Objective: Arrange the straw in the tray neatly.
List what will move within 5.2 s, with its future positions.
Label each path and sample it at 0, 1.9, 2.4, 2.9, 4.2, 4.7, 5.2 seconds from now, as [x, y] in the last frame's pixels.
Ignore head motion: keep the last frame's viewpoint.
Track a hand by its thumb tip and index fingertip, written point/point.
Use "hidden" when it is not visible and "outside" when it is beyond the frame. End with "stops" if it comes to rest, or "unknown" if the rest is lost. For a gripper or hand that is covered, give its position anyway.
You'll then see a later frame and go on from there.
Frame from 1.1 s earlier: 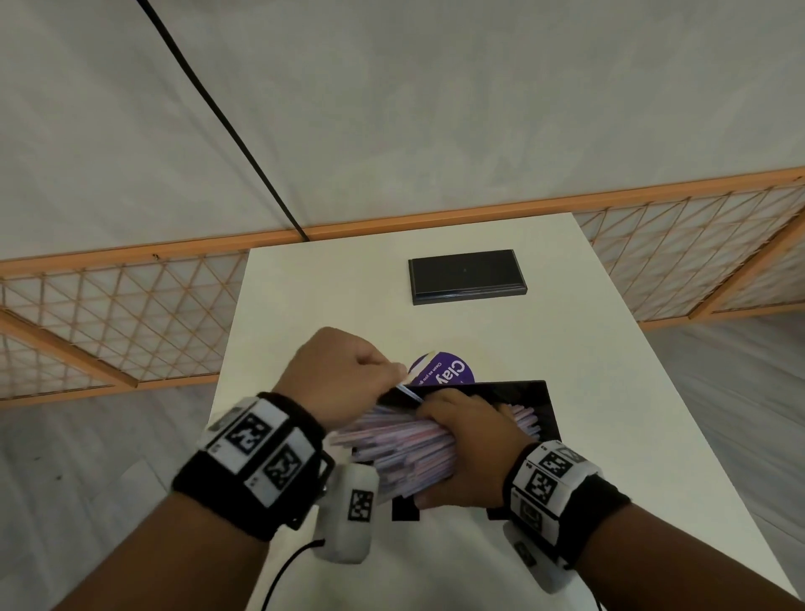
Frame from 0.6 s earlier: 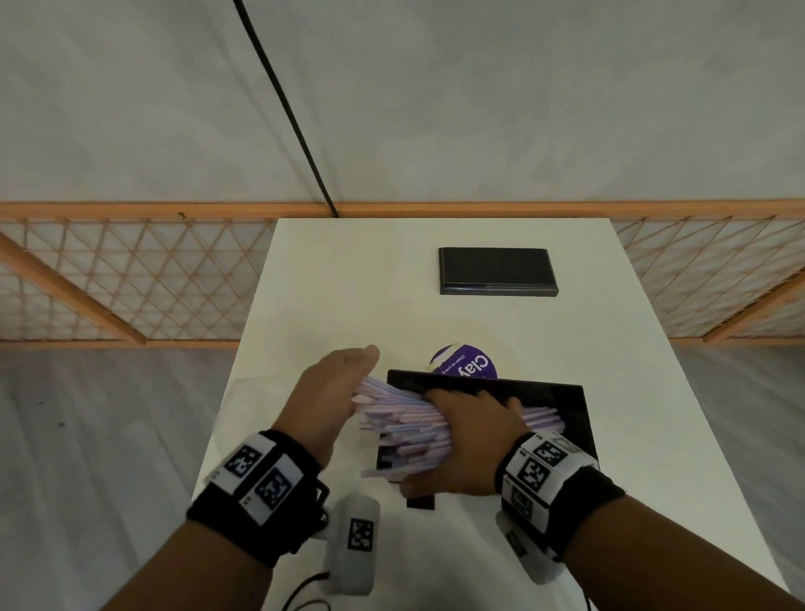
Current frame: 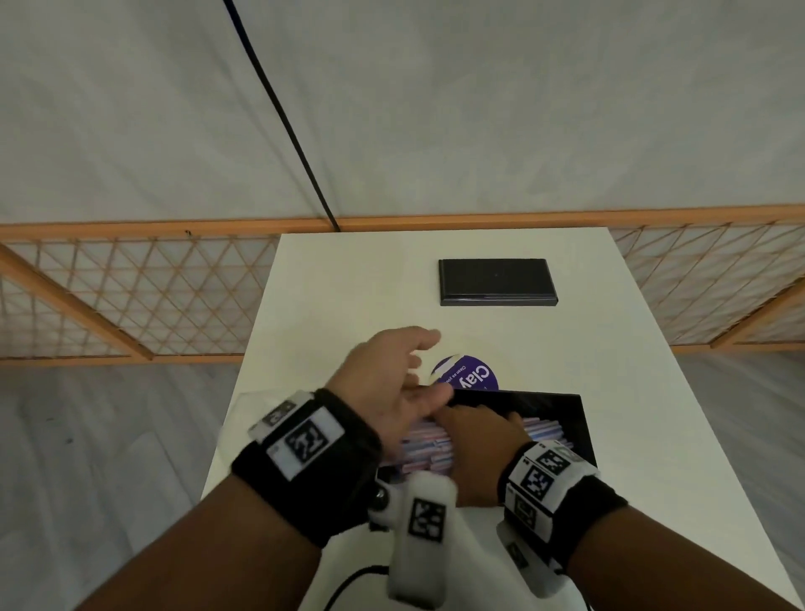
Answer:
bundle of pink and blue striped straws: [463, 443] [504, 443] [503, 444] [501, 444] [447, 442] [447, 442] [452, 436]
left hand: [439, 339]/[433, 350] [452, 367]/[448, 379] unknown
right hand: [410, 502]/[421, 427] [450, 466]/[457, 423] unknown

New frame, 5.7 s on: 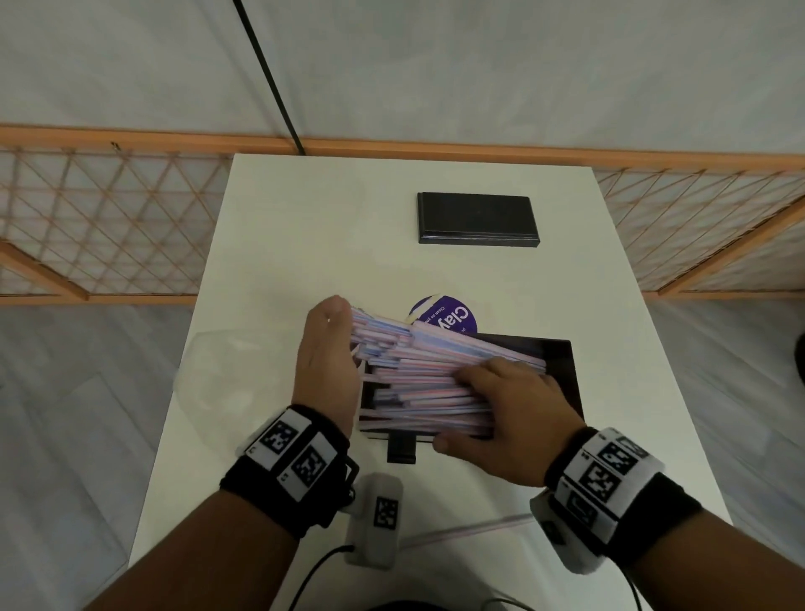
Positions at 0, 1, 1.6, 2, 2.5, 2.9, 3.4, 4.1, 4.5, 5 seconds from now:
left hand: [341, 294]/[357, 298] [392, 329]/[398, 339] [377, 333]/[381, 349] [373, 324]/[377, 343] [347, 314]/[365, 320] [375, 315]/[371, 328] [358, 315]/[364, 331] [356, 312]/[374, 333] [359, 320]/[374, 326] [371, 317]/[379, 335]
right hand: [437, 442]/[453, 380] [394, 434]/[431, 392] [435, 418]/[456, 396] [464, 405]/[485, 403] [436, 420]/[450, 376] [417, 427]/[449, 387] [440, 406]/[457, 384] [403, 421]/[417, 384] [426, 418]/[455, 386] [439, 416]/[467, 386]

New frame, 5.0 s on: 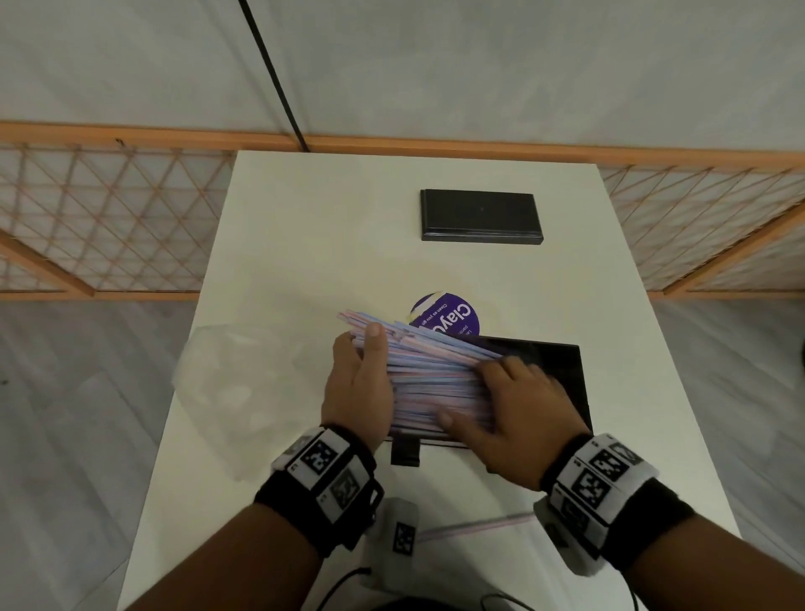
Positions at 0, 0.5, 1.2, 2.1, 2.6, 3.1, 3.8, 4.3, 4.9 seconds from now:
bundle of pink and blue striped straws: [450, 380] [450, 383] [456, 382] [451, 383] [457, 383] [456, 388] [462, 397] [459, 394] [468, 401]
left hand: [372, 312]/[380, 331] [343, 309]/[360, 314] [361, 302]/[383, 317] [375, 306]/[375, 317] [373, 301]/[377, 316] [356, 301]/[365, 316] [405, 337]/[398, 323] [389, 344]/[393, 338] [374, 313]/[373, 289]
right hand: [440, 413]/[469, 384] [435, 415]/[452, 389] [407, 417]/[431, 381] [439, 418]/[465, 380] [421, 421]/[448, 380] [413, 419]/[454, 376] [429, 428]/[455, 389] [445, 410]/[465, 354] [443, 422]/[460, 394]

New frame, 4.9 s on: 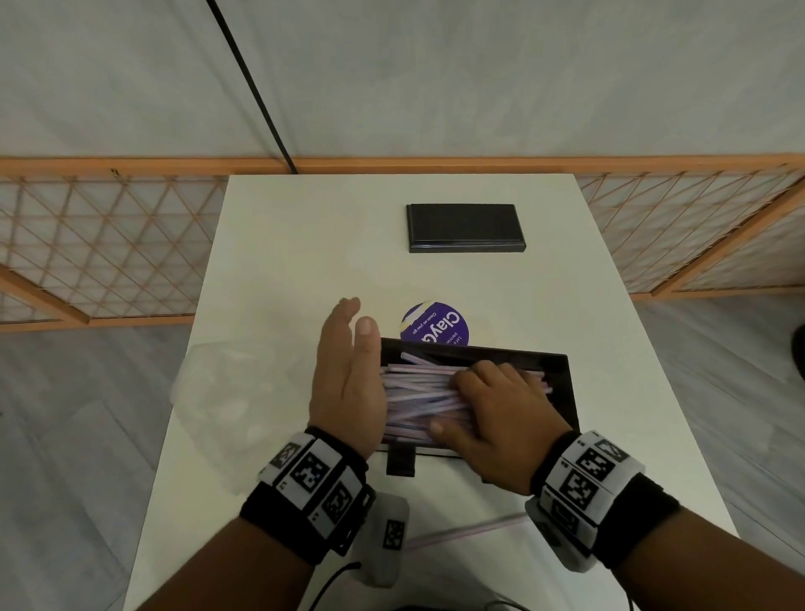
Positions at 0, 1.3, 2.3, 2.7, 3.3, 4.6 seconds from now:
left hand: [361, 319]/[361, 298] [442, 348]/[443, 346] [405, 323]/[386, 312] [392, 331]/[386, 337] [396, 320]/[371, 303] [441, 457]/[435, 400]
right hand: [432, 422]/[449, 396] [460, 473]/[446, 380] [441, 432]/[437, 368] [442, 420]/[442, 360] [417, 402]/[450, 383] [451, 477]/[455, 413]

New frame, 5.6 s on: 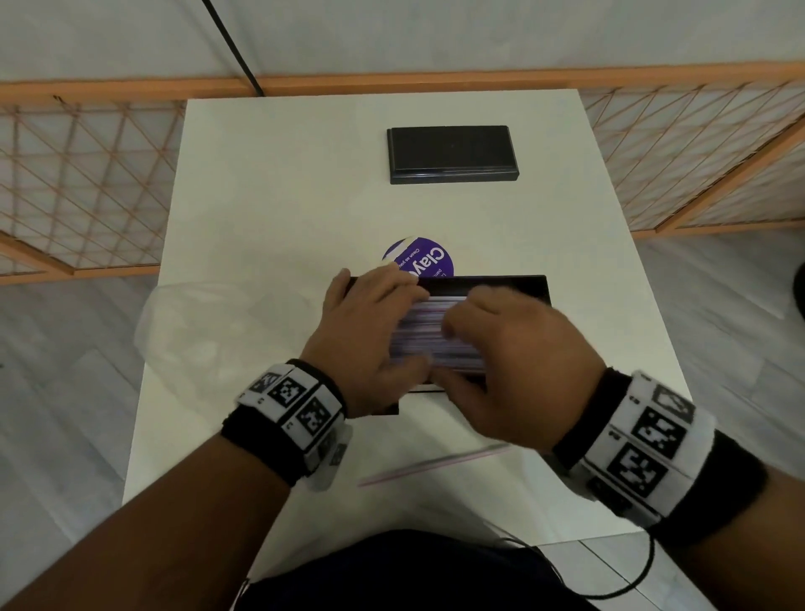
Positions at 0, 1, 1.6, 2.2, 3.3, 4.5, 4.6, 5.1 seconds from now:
left hand: [427, 354]/[425, 301] [369, 282]/[397, 280] [323, 244]/[370, 259] [362, 283]/[381, 279] [436, 388]/[432, 318] [428, 406]/[420, 343] [426, 404]/[420, 333] [423, 404]/[411, 349]
right hand: [434, 378]/[447, 340] [432, 468]/[427, 462] [427, 361]/[441, 334] [369, 405]/[417, 354] [426, 398]/[429, 328] [440, 403]/[447, 361] [439, 403]/[448, 361] [436, 412]/[448, 368]

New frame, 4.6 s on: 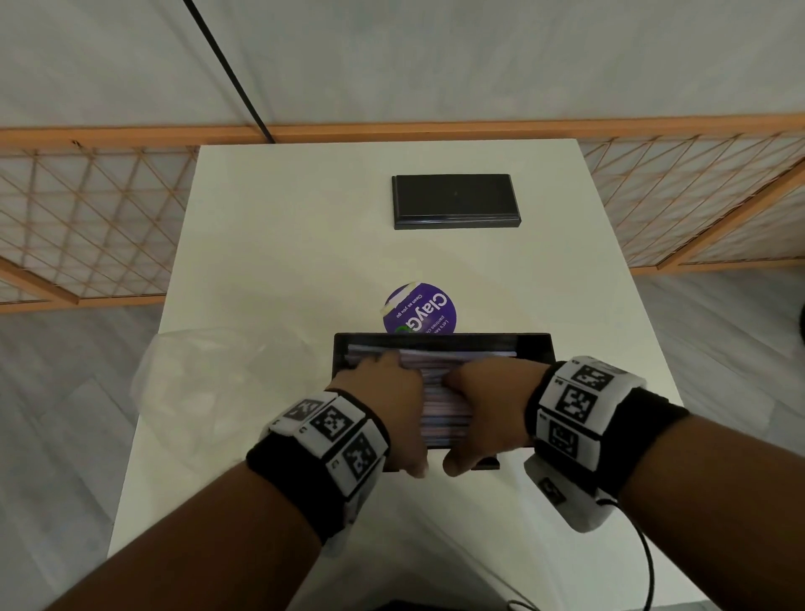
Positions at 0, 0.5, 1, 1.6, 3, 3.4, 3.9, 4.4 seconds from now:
left hand: [428, 471]/[422, 389] [425, 470]/[413, 406] [431, 487]/[422, 403] [425, 474]/[415, 411] [422, 471]/[417, 421] [418, 464]/[413, 418] [430, 461]/[424, 402] [418, 468]/[417, 412]
right hand: [441, 470]/[451, 421] [439, 481]/[451, 430] [442, 469]/[454, 426] [445, 475]/[462, 438] [450, 468]/[456, 413] [446, 475]/[464, 431] [446, 457]/[451, 406] [443, 469]/[453, 420]

